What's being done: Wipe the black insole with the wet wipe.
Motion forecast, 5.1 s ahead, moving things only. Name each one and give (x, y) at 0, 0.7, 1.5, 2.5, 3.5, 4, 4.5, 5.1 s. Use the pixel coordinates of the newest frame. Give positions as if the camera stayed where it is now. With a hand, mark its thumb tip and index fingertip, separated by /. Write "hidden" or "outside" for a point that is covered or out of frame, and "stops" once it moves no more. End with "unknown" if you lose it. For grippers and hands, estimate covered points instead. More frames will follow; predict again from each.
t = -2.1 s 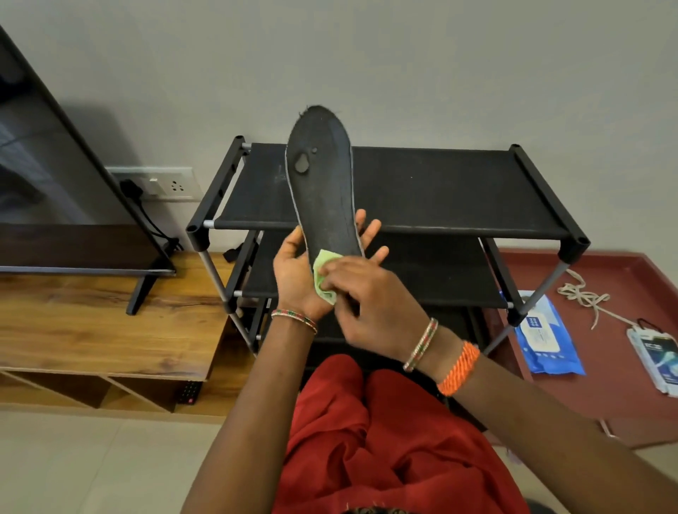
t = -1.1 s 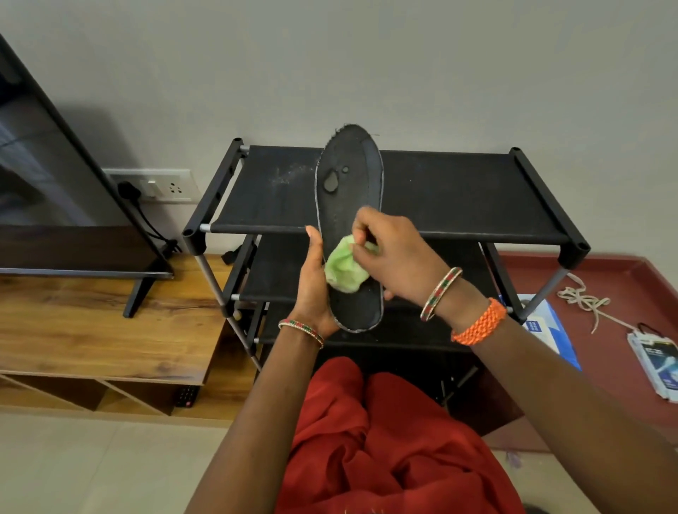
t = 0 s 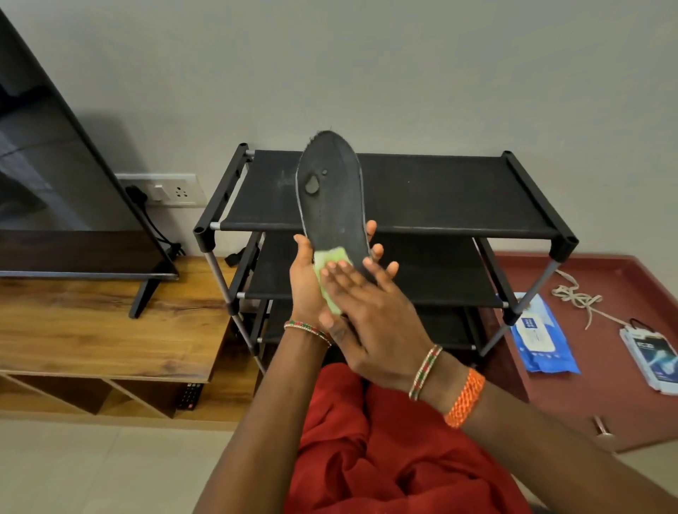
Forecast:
black insole with worn patch: (336, 228) (340, 238) (331, 210) (335, 211) (359, 209) (357, 207) (370, 210) (341, 205)
green wet wipe: (331, 269) (341, 269) (346, 233) (350, 253) (342, 186) (334, 159) (354, 154) (349, 160)
left hand: (305, 229)/(370, 224) (329, 241)/(382, 246) (308, 216)/(372, 221) (312, 214)/(368, 205) (332, 198)/(368, 188) (326, 189)/(359, 176) (344, 185)/(377, 173) (320, 162)/(362, 163)
right hand: (323, 311)/(326, 269) (322, 320)/(338, 276) (332, 286)/(346, 240) (349, 297)/(340, 253) (330, 237)/(336, 190) (326, 212)/(335, 163) (337, 209)/(351, 158) (340, 193)/(346, 148)

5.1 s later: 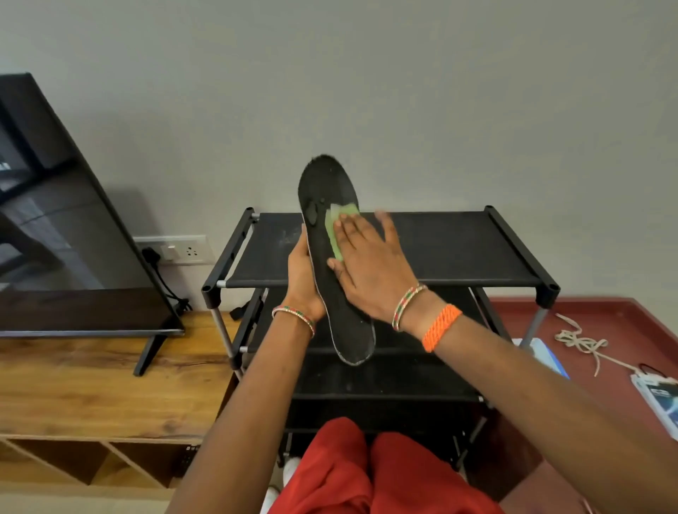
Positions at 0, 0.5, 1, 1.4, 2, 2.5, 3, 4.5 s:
black insole with worn patch: (334, 262) (327, 272) (325, 280) (324, 290) (349, 283) (356, 301) (359, 300) (383, 321)
green wet wipe: (339, 224) (315, 275) (317, 287) (333, 256) (351, 232) (363, 211) (370, 204) (342, 211)
left hand: (314, 225)/(351, 225) (302, 219)/(349, 230) (299, 231)/(347, 241) (301, 237)/(353, 246) (316, 211)/(370, 222) (311, 231)/(368, 241) (311, 229)/(372, 236) (353, 250)/(389, 253)
right hand: (331, 252)/(336, 213) (342, 298)/(323, 290) (350, 302)/(322, 293) (361, 294)/(345, 276) (357, 243)/(359, 208) (376, 225)/(370, 205) (383, 223)/(373, 203) (358, 220)/(346, 208)

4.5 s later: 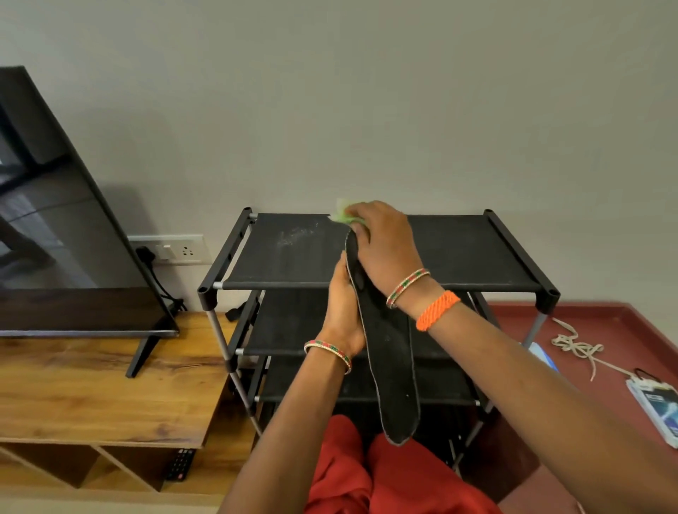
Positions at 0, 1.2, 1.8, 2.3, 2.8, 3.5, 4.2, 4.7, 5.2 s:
black insole with worn patch: (383, 326) (348, 314) (317, 296) (323, 320) (481, 411) outside outside outside outside
green wet wipe: (343, 214) (325, 272) (322, 318) (344, 426) outside outside outside outside outside
left hand: (354, 254)/(390, 257) (299, 237)/(357, 240) (268, 240)/(328, 235) (243, 278)/(311, 268) (431, 346)/(493, 367) outside outside outside outside
right hand: (360, 223)/(347, 210) (354, 303)/(328, 287) (345, 328)/(326, 329) (357, 416)/(352, 424) (536, 486)/outside outside outside outside outside

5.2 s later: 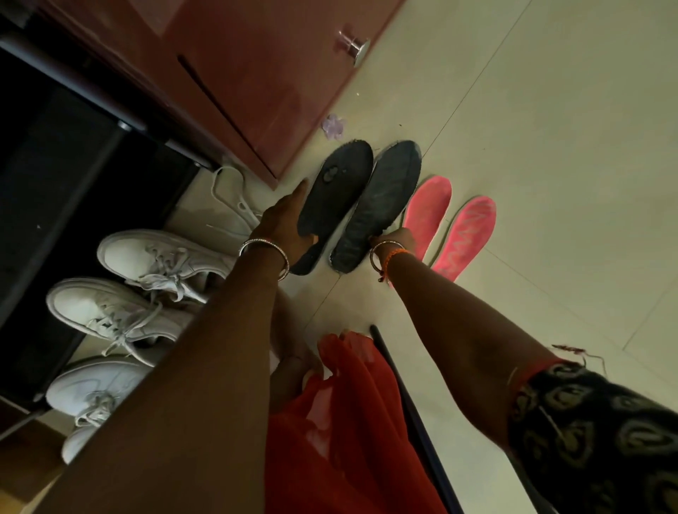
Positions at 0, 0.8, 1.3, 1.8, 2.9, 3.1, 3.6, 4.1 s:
black insole with green streaks: (377, 206) (467, 159) hidden hidden hidden hidden hidden hidden
green wet wipe: (388, 209) (488, 177) hidden hidden hidden hidden hidden hidden
left hand: (315, 235)/(304, 175) (316, 182)/(312, 109) unknown
right hand: (372, 235)/(386, 238) (480, 167)/(467, 179) unknown

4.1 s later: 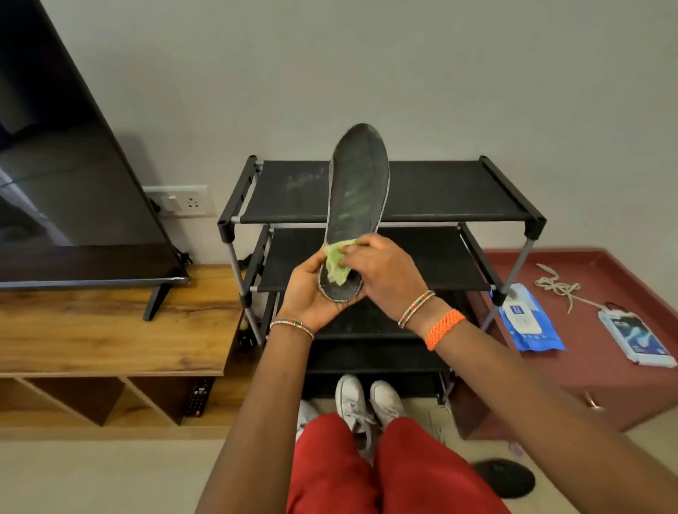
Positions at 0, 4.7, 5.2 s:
green wet wipe: (338, 261) (383, 357) (382, 351)
right hand: (356, 273)/(341, 268) (372, 416)/(367, 348) (362, 413)/(363, 346)

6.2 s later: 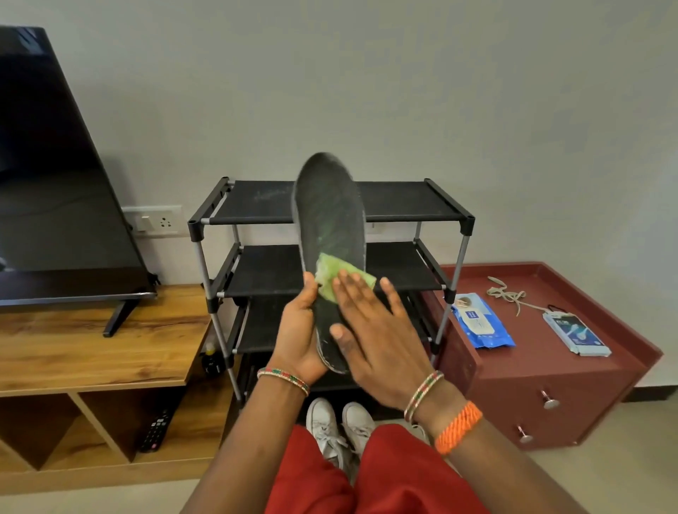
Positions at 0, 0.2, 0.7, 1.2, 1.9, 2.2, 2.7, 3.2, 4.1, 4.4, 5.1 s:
black insole with green streaks: (332, 258) (331, 267) (331, 253) (340, 232) (329, 241) (322, 254) (320, 300) (312, 328) (324, 295) (318, 295) (320, 310)
green wet wipe: (340, 276) (328, 299) (320, 269) (333, 254) (317, 252) (312, 270) (319, 297) (312, 305) (329, 294) (308, 306) (316, 298)
left hand: (312, 274)/(359, 275) (298, 260)/(352, 264) (313, 242)/(351, 238) (311, 226)/(365, 227) (302, 236)/(346, 242) (301, 249)/(344, 258) (301, 302)/(345, 301) (289, 337)/(331, 325) (314, 296)/(323, 294) (301, 294)/(316, 295) (308, 308)/(317, 306)
right hand: (333, 322)/(333, 278) (322, 345)/(320, 306) (335, 277)/(325, 270) (349, 256)/(338, 250) (331, 269)/(323, 264) (329, 284)/(319, 285) (332, 312)/(324, 312) (327, 324)/(320, 320) (339, 303)/(333, 297) (322, 320)/(311, 313) (334, 306)/(323, 306)

